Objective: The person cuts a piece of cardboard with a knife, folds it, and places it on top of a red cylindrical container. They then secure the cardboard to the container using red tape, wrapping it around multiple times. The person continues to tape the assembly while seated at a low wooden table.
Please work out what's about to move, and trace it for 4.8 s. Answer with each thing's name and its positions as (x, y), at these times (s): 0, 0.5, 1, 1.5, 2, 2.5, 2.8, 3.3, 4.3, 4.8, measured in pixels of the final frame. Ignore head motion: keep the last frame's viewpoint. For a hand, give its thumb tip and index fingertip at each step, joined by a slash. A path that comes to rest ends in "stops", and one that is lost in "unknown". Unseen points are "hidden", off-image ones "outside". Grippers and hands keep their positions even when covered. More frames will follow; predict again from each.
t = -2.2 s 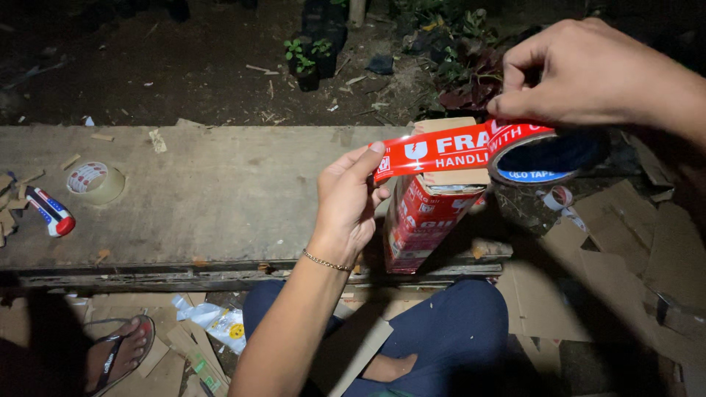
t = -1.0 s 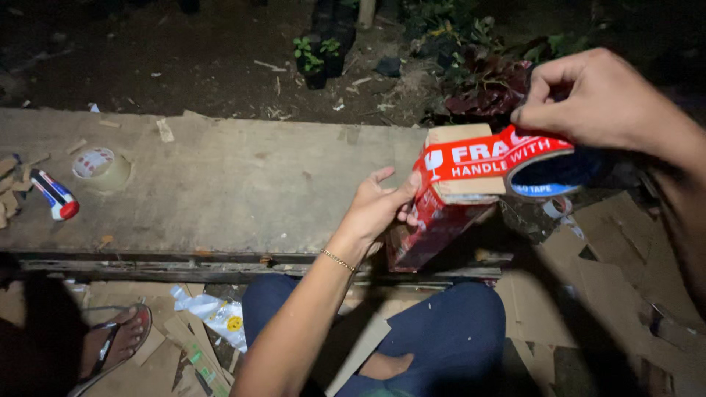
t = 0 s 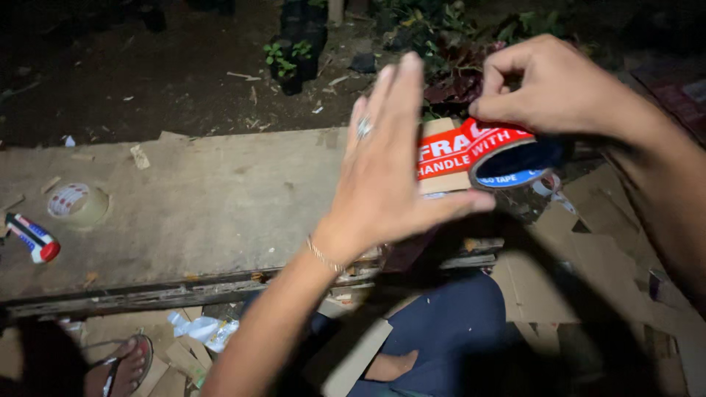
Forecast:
red fragile tape roll: (515, 158) (516, 167) (525, 158) (508, 190) (468, 218) (478, 262) (480, 276) (471, 254) (462, 256) (464, 257)
long cardboard package wrapped in red tape: (430, 201) (429, 207) (435, 185) (445, 194) (417, 194) (440, 181) (447, 193) (440, 184) (445, 184) (437, 183)
left hand: (472, 208)/(403, 84) (478, 205)/(453, 117) (474, 192)/(443, 122) (489, 215)/(452, 129) (432, 183)/(464, 133) (452, 202)/(487, 162) (455, 211)/(499, 181) (427, 211)/(490, 162) (510, 164)/(473, 130) (521, 171)/(480, 123)
right hand: (483, 112)/(495, 109) (472, 123)/(494, 148) (482, 135)/(507, 149) (480, 166)/(491, 178) (482, 190)/(459, 196) (485, 255)/(454, 260) (474, 282)/(448, 274) (458, 252)/(436, 247) (429, 285)/(439, 270) (477, 205)/(473, 202)

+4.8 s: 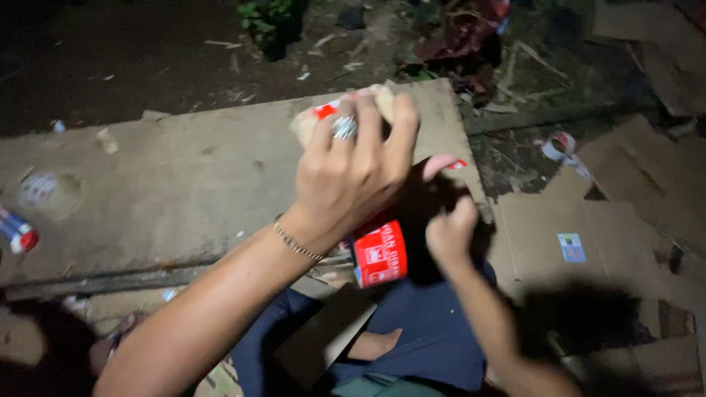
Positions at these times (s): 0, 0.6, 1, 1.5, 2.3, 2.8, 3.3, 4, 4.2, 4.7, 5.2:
red fragile tape roll: (378, 254) (380, 239) (393, 241) (397, 245) (394, 257) (397, 256) (362, 322) (353, 317) (324, 313) (309, 308) (308, 293)
long cardboard package wrapped in red tape: (351, 165) (354, 159) (354, 159) (354, 159) (354, 159) (340, 173) (344, 186) (348, 178) (348, 178) (357, 177) (362, 162)
thin metal knife blade: hidden hidden (483, 165) (412, 189) hidden hidden hidden hidden hidden hidden hidden
left hand: (450, 146)/(392, 88) (374, 234)/(347, 206) (383, 219)/(374, 198) (387, 218)/(386, 200) (386, 229)/(387, 209) (388, 229)/(385, 207) (375, 293)/(371, 280) (308, 282)/(308, 283) (277, 269)/(288, 274) (262, 259)/(276, 267) (265, 243)/(280, 253)
right hand: (432, 183)/(431, 178) (413, 178)/(422, 165) (534, 188)/(506, 164) (447, 207)/(419, 190) (459, 194)/(453, 179) (325, 162)/(379, 150) (303, 202)/(345, 151) (358, 331)/(382, 305) (348, 384)/(357, 303) (373, 217)/(303, 101) (347, 197)/(317, 45)

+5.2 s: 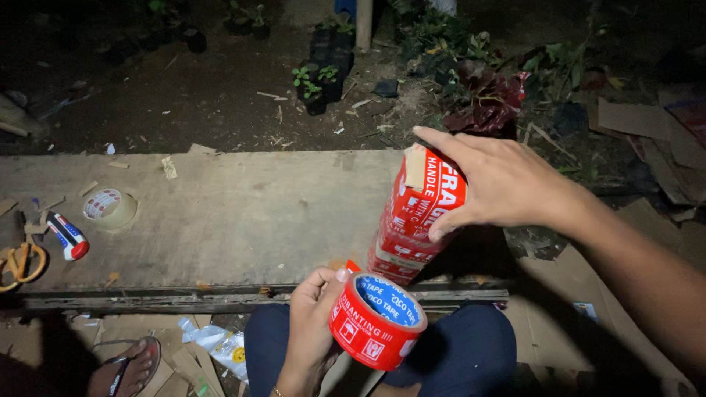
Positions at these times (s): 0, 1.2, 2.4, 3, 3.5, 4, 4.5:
red fragile tape roll: (377, 320) (459, 104) (466, 124) (468, 116) (461, 115) (449, 114) (459, 117)
long cardboard package wrapped in red tape: (419, 212) (428, 207) (428, 207) (428, 207) (428, 207) (416, 193) (407, 204)
left hand: (339, 272)/(349, 283) (379, 126)/(384, 135) (375, 163)/(375, 176) (302, 99)/(330, 63) (310, 114)/(348, 75) (392, 180)/(331, 89) (435, 184)/(412, 67)
right hand: (429, 237)/(416, 123) (491, 143)/(486, 48) (478, 133)/(451, 88) (476, 121)/(453, 78) (468, 121)/(448, 80) (452, 118)/(435, 78) (470, 62)/(453, 92)

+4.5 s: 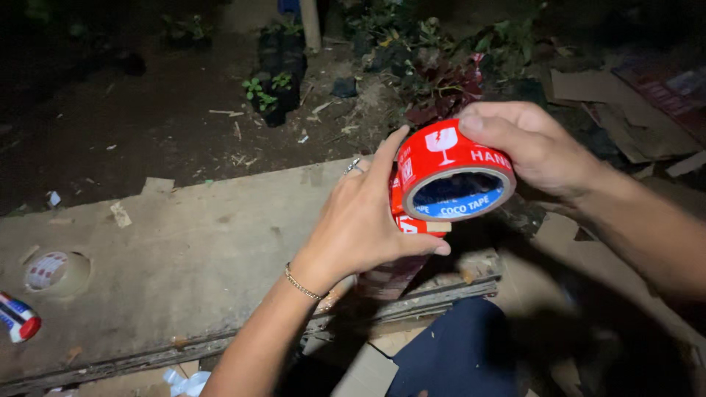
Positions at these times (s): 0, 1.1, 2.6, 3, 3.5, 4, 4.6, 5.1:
red fragile tape roll: (457, 172) (529, 241) (557, 301) (573, 299) (533, 287) (508, 306) (464, 292) (472, 300)
long cardboard package wrapped in red tape: (403, 237) (412, 229) (446, 223) (447, 220) (444, 200) stops
thin metal knife blade: hidden hidden hidden hidden hidden hidden (484, 209) (481, 237)
left hand: (445, 249)/(399, 125) (462, 243)/(467, 149) (488, 195)/(467, 113) (505, 154)/(459, 157) (549, 207)/(488, 168) (485, 226)/(445, 197) (454, 272)/(438, 248) (454, 262)/(462, 260)
right hand: (461, 116)/(444, 143) (491, 211)/(485, 219) (474, 272)/(446, 274) (472, 291)/(463, 286) (449, 293)/(442, 293) (476, 261)/(469, 244) (493, 218)/(492, 207) (506, 260)/(494, 235)

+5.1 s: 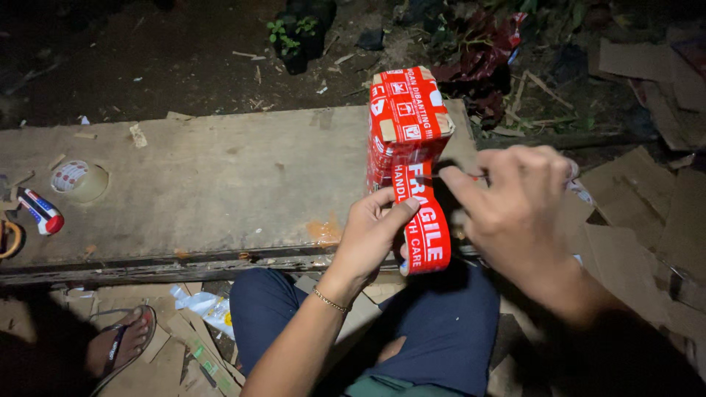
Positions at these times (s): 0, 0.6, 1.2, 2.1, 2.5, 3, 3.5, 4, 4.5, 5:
red fragile tape roll: (424, 239) (418, 229) (395, 221) (295, 267) (300, 247) (337, 273) (335, 254) (324, 248) stops
long cardboard package wrapped in red tape: (404, 135) (404, 135) (378, 108) (360, 138) (375, 171) stops
thin metal knife blade: (441, 176) hidden hidden hidden hidden (460, 208) stops
left hand: (412, 201)/(423, 201) (410, 194)/(420, 196) (396, 189)/(400, 189) (287, 265)/(295, 239) (293, 248)/(293, 228) (325, 245)/(325, 241) (304, 187)/(301, 183) (298, 181)/(294, 181) (299, 183)/(294, 181) (263, 171)/(264, 168)
right hand: (460, 200)/(447, 169) (467, 200)/(466, 188) (368, 99)/(387, 72) (338, 162)/(320, 100) (371, 196)/(330, 165) (341, 306)/(340, 282) (332, 243)/(335, 246) (320, 227)/(328, 241) stops

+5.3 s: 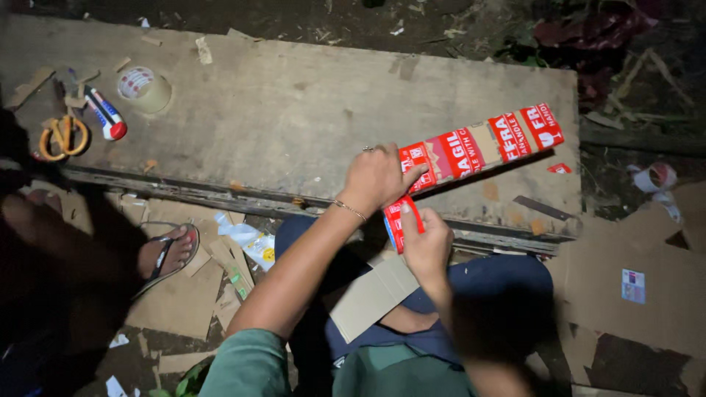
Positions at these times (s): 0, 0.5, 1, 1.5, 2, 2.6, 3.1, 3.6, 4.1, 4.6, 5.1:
red fragile tape roll: (403, 225) (397, 225) (420, 247) (403, 214) (392, 182) (402, 241) (413, 238) (395, 183) (394, 178) (403, 220) (397, 195)
long cardboard package wrapped in red tape: (469, 149) (468, 152) (465, 153) (449, 146) (471, 150) (466, 157) (475, 160) (467, 137) (464, 130) (463, 133) (468, 143)
left hand: (428, 169)/(391, 163) (424, 154)/(391, 159) (427, 207)/(412, 176) (367, 224)/(346, 184) (404, 203)/(370, 153) (398, 199)/(372, 148) (403, 194)/(388, 154) (384, 160)/(399, 134) (403, 170)/(371, 134) (405, 172)/(369, 136) (392, 153)/(395, 136)
right hand: (406, 208)/(410, 221) (398, 206)/(405, 223) (423, 221)/(428, 236) (402, 182)/(417, 194) (399, 155)/(389, 168) (406, 225)/(397, 234) (416, 218)/(410, 228) (401, 144)/(385, 162) (397, 155)/(389, 161) (408, 204)/(401, 209) (404, 165)/(396, 178)

